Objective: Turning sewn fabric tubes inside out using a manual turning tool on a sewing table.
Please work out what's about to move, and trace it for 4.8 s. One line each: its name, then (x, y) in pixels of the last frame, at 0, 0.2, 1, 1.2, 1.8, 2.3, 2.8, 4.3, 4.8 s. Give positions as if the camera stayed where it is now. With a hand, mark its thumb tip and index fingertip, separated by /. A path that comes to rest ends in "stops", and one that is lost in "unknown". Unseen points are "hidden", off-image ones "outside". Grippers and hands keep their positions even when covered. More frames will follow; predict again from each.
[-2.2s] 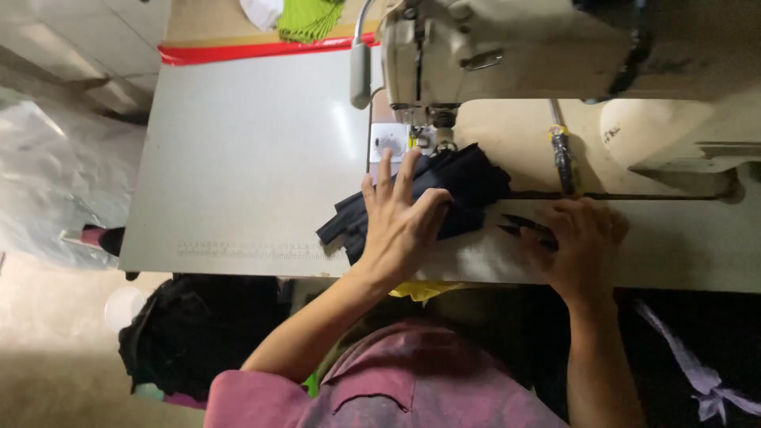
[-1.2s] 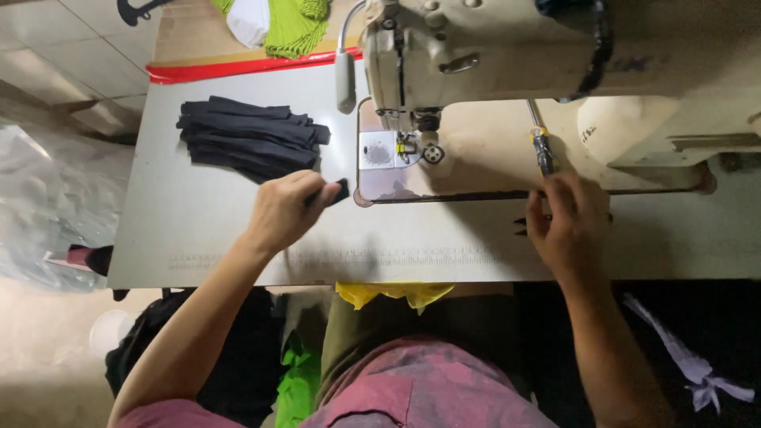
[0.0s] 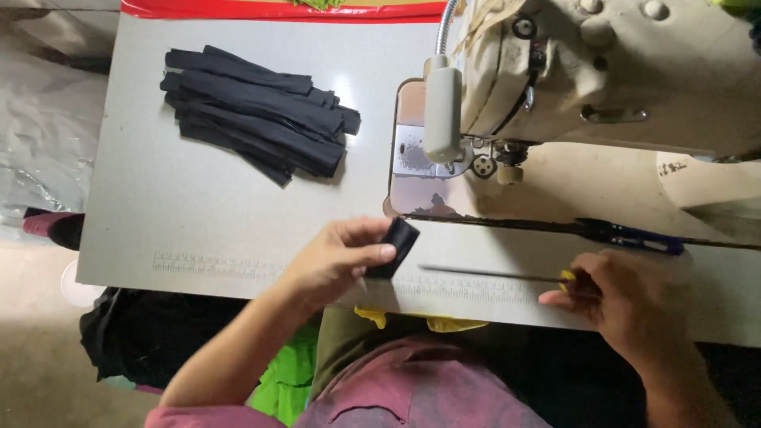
yellow-and-black handled screwdriver: (541, 278) (538, 285) (538, 283) (540, 289) (531, 292) (523, 273) (521, 292) (406, 278) (410, 228)
black fabric tube: (392, 250) (385, 302) (380, 284) (382, 288) (387, 289) (388, 275) (380, 290) (351, 225) (406, 241)
left hand: (391, 255)/(403, 229) (383, 289)/(388, 291) (387, 272)/(387, 255) (393, 279)/(391, 265) (401, 291)/(424, 268) (409, 273)/(424, 255) (417, 289)/(423, 283) (306, 200)/(357, 220) (411, 267)/(438, 281)
right hand: (544, 300)/(579, 273) (564, 301)/(572, 252) (557, 298)/(573, 253) (562, 305)/(578, 261) (546, 308)/(561, 272) (539, 297)/(548, 261) (536, 305)/(548, 272) (421, 321)/(418, 280) (433, 291)/(428, 271)

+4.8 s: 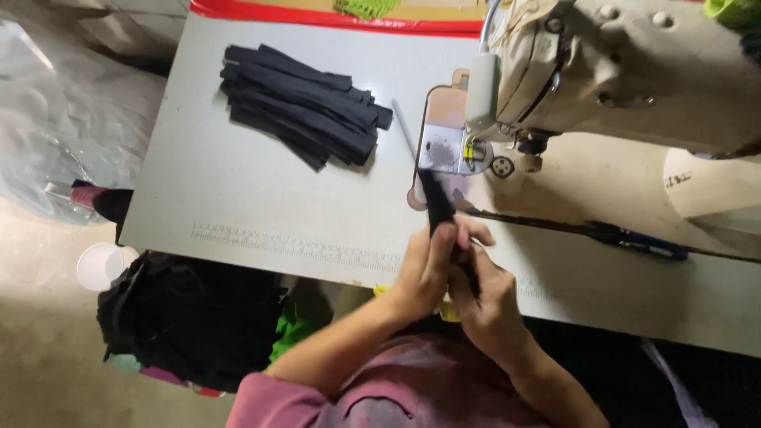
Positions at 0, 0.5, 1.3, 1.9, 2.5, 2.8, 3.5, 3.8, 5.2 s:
yellow-and-black handled screwdriver: (438, 208) (442, 271) (489, 264) (556, 259) (552, 278) (553, 283) (694, 311) (614, 260) (545, 277)
black fabric tube: (439, 208) (373, 187) (372, 231) (439, 295) (441, 267) (492, 269) (495, 290) (477, 233) (488, 213)
left hand: (444, 228)/(464, 249) (363, 195)/(395, 223) (365, 226)/(386, 241) (415, 303)/(413, 305) (450, 317)/(438, 241) (492, 340)/(488, 267) (398, 304)/(381, 304) (397, 239)/(392, 226) (399, 247)/(392, 258)
right hand: (454, 267)/(450, 249) (458, 310)/(461, 272) (449, 306)/(481, 315) (472, 287)/(493, 302) (477, 304)/(505, 321) (478, 302)/(503, 316) (605, 278)/(644, 305) (567, 241)/(586, 261) (572, 301)/(585, 252)

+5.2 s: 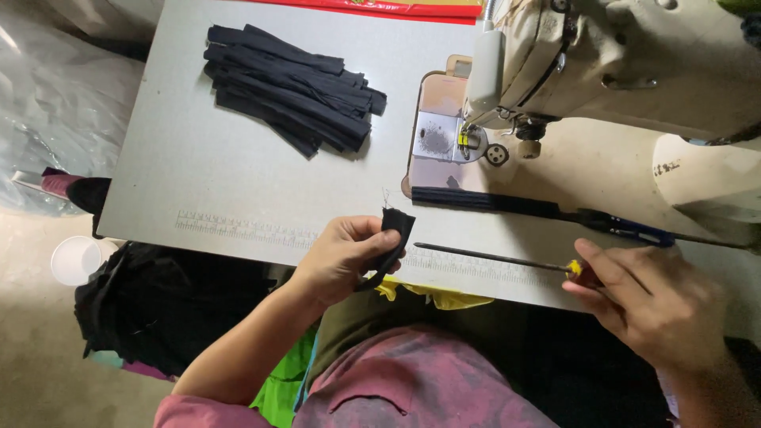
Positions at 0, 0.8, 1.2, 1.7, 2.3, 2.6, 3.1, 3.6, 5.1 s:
yellow-and-black handled screwdriver: (542, 265) (536, 266) (533, 281) (539, 267) (532, 279) (504, 281) (461, 261) (438, 268) (499, 270)
black fabric tube: (390, 246) (390, 253) (399, 264) (396, 263) (412, 277) (416, 272) (404, 193) (418, 172) (399, 244)
left hand: (396, 237)/(389, 247) (398, 245)/(393, 249) (416, 271)/(426, 263) (413, 254)/(415, 227) (428, 271)/(448, 263) (438, 279)/(444, 272) (389, 186)/(420, 181) (418, 198)/(444, 226) (393, 250)/(401, 260)
right hand: (569, 288)/(582, 239) (560, 286)/(571, 241) (553, 295)/(566, 257) (562, 289)/(573, 248) (550, 297)/(556, 262) (517, 296)/(521, 266) (484, 296)/(481, 270) (452, 277)/(436, 300) (454, 318)/(485, 309)

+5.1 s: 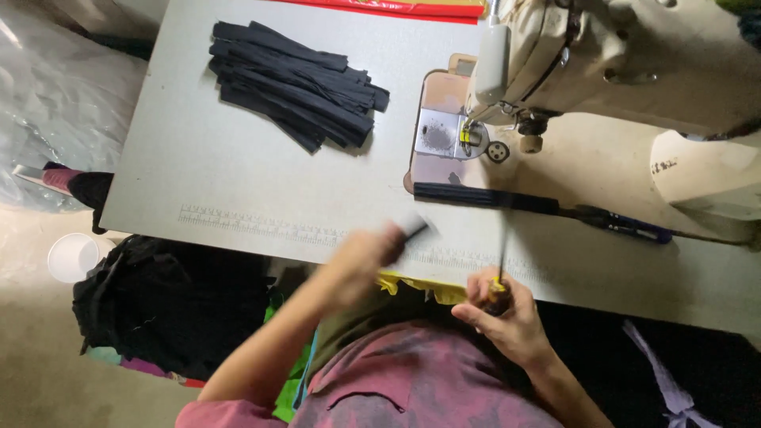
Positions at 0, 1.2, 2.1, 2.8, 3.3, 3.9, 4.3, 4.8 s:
yellow-and-black handled screwdriver: (501, 264) (632, 270) (536, 275) (526, 239) (527, 241) (530, 259) (541, 264) (534, 272)
black fabric tube: (402, 239) (478, 186) stops
black fabric tube: hidden hidden (396, 259) (393, 233) (393, 231) (394, 252) (400, 260) (407, 278)
left hand: (396, 243)/(405, 253) (327, 99)/(348, 89) (392, 229)/(402, 236) (400, 219)/(400, 236) (400, 218)/(399, 238) (431, 255)/(436, 250) (420, 257)/(432, 246) (449, 278)/(447, 270)
right hand: (456, 311)/(486, 302) (548, 272)/(576, 282) (542, 303)/(571, 267) (535, 255)/(551, 226) (534, 256)/(552, 229) (537, 265)/(555, 241) (552, 273)/(561, 248) (549, 283)/(553, 257)

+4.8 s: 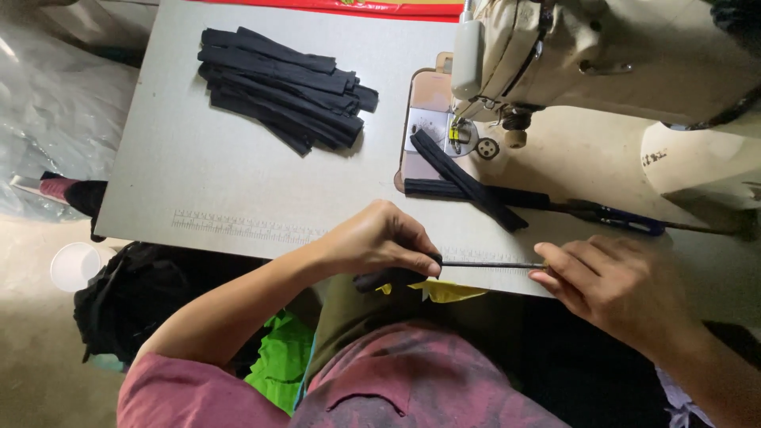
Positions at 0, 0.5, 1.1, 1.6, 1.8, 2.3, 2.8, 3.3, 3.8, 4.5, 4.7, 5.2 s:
yellow-and-black handled screwdriver: (523, 265) (527, 270) (515, 266) (429, 255) (430, 247) (410, 231) (404, 241) (396, 256) (407, 239) (589, 263) (636, 272) (598, 250)
black fabric tube: (397, 275) (408, 267) (424, 242) (362, 182) (365, 176) (378, 166) (362, 179) (368, 210) (393, 203) (461, 296) (459, 299) (473, 246)
left hand: (438, 273)/(437, 265) (431, 263)/(451, 251) (457, 241)/(463, 204) (345, 169)/(371, 173) (348, 162)/(377, 156) (400, 186)/(424, 198) (375, 187)/(403, 185) (334, 183)/(372, 199) (401, 210)/(432, 215) (415, 308)/(389, 314) (378, 300)/(354, 311) (418, 252)/(445, 208)
right hand: (538, 275)/(541, 250) (541, 284)/(544, 255) (524, 282)/(535, 257) (453, 298)/(451, 252) (450, 289)/(452, 250) (429, 268)/(415, 239) (423, 279)/(419, 243) (415, 294)/(404, 262) (424, 281)/(412, 252) (496, 295)/(536, 290) (536, 312)/(578, 302) (525, 263)/(556, 270)

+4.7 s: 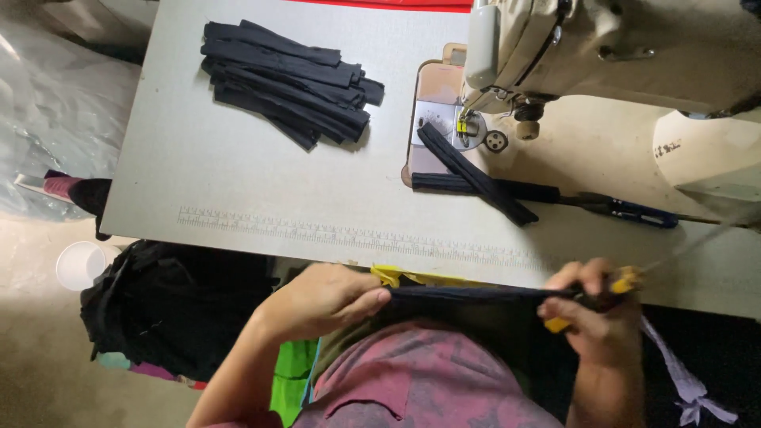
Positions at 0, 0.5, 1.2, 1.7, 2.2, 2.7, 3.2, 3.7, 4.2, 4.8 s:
yellow-and-black handled screwdriver: (650, 265) (611, 242) (480, 281) (516, 265) (547, 239) (544, 238) (553, 247) (554, 259) (571, 250) (537, 265)
black fabric tube: (467, 295) (481, 241) (470, 208) stops
black fabric tube: hidden hidden (294, 12) (383, 280) (403, 245) (402, 244) (401, 259) (420, 261) (412, 258) (421, 263)
left hand: (386, 297)/(362, 309) (425, 247)/(453, 202) (290, 12)/(289, 7) (388, 238)/(401, 228) (402, 236)/(402, 204) (401, 236)/(400, 205) (431, 260)/(431, 245) (425, 272)/(428, 264) (414, 251)/(431, 232) (459, 275)/(464, 272)
right hand: (547, 307)/(591, 296) (535, 257)/(567, 264) (506, 266)/(513, 255) (542, 278)/(550, 247) (566, 255)/(589, 221) (560, 255)/(585, 217) (564, 265)/(592, 223) (567, 274)/(585, 236) (587, 270)/(608, 226) (543, 280)/(560, 240)

